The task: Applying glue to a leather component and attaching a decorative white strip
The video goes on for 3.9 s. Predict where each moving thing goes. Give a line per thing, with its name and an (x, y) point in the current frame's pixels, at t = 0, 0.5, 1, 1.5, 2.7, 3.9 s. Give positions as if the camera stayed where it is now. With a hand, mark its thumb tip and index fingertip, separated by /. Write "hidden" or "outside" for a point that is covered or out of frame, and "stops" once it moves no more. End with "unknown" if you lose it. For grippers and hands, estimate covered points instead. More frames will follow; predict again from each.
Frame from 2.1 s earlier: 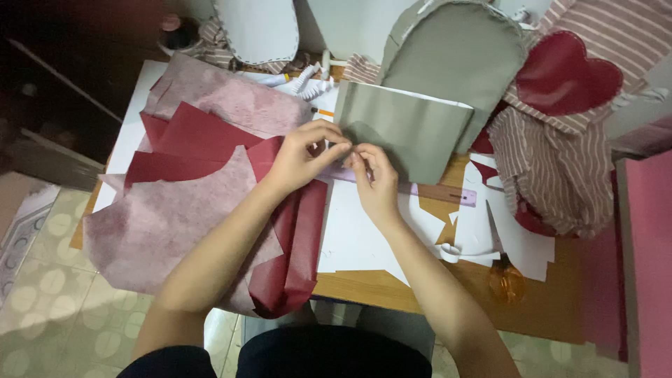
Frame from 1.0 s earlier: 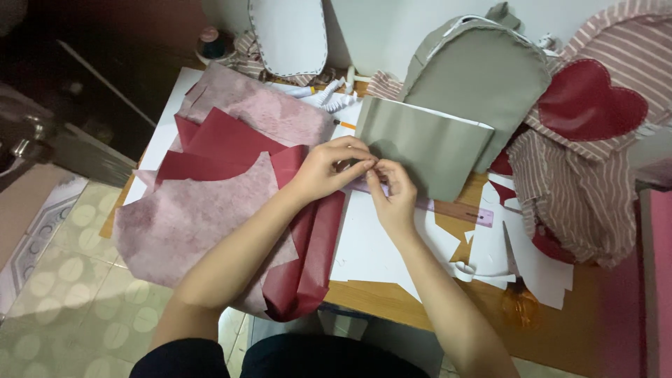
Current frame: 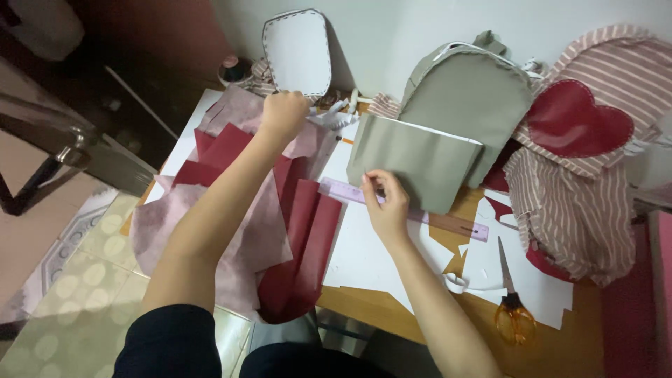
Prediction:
white thread spool with yellow ends: (313, 114) (324, 118) (335, 122) (346, 157) stops
left hand: (296, 110)/(298, 111) (302, 107)/(307, 108) (324, 122)/(334, 118) (342, 145)/(348, 153) stops

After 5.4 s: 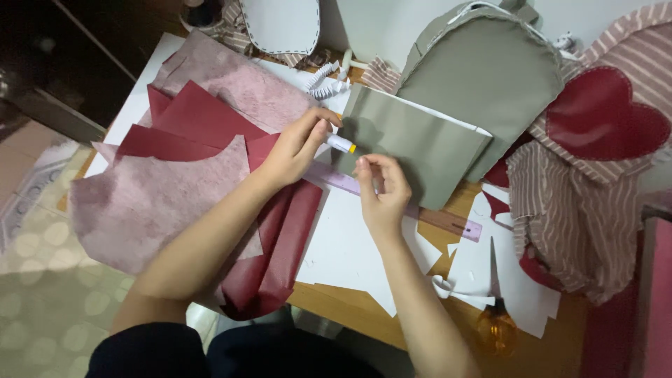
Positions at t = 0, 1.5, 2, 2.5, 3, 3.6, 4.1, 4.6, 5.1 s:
white thread spool with yellow ends: (338, 143) (353, 156) (353, 158) (353, 155) stops
left hand: (324, 121)/(342, 122) (358, 163)/(364, 150) (358, 165)/(364, 153) (358, 164)/(365, 150) (357, 161)/(363, 148) (357, 158)/(364, 145) stops
right hand: (361, 162)/(364, 159) (387, 161)/(388, 159) (383, 161)/(387, 162) (378, 160)/(384, 162) (385, 161)/(387, 160) (395, 161)/(398, 159) stops

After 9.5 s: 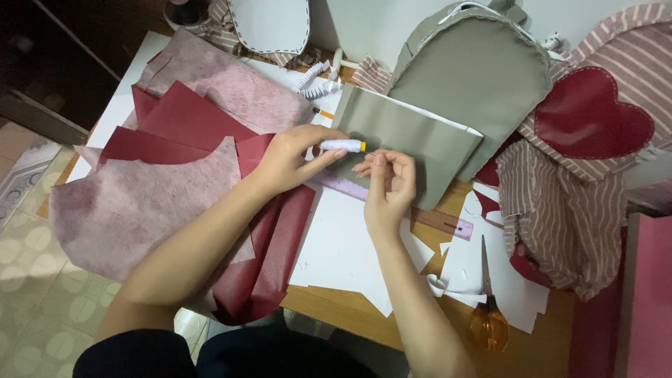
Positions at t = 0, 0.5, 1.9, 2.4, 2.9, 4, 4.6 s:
right hand: (382, 158)/(385, 158) (379, 159)/(382, 158) (379, 157)/(376, 161) (377, 156)/(374, 162) (374, 158)/(372, 161) (362, 162)/(365, 163) (364, 161)/(367, 162)

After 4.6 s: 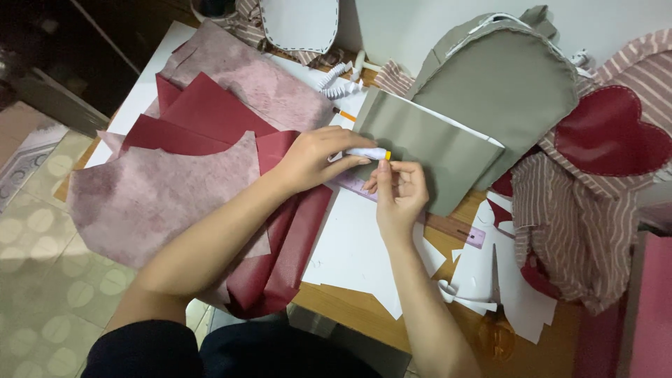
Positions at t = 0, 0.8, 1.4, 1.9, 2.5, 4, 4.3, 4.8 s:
left hand: (370, 160)/(378, 145) (371, 161)/(379, 147) (372, 160)/(380, 142) (371, 160)/(378, 142) (370, 160)/(376, 148) (371, 163)/(377, 150) (369, 162)/(376, 150) (368, 154)/(372, 128)

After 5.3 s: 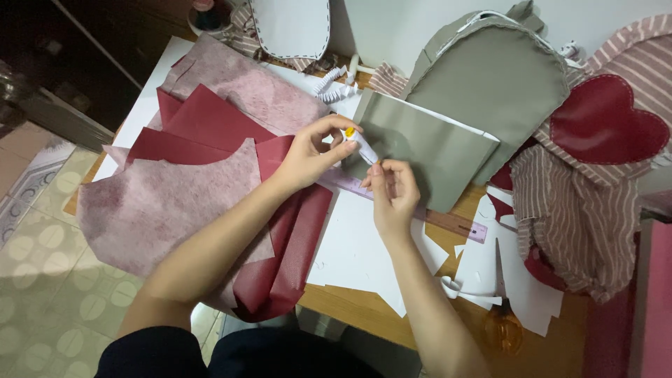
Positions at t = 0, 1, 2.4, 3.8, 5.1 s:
right hand: (377, 167)/(379, 169) (376, 169)/(373, 180) (375, 168)/(371, 184) (375, 170)/(374, 191) (371, 167)/(367, 183)

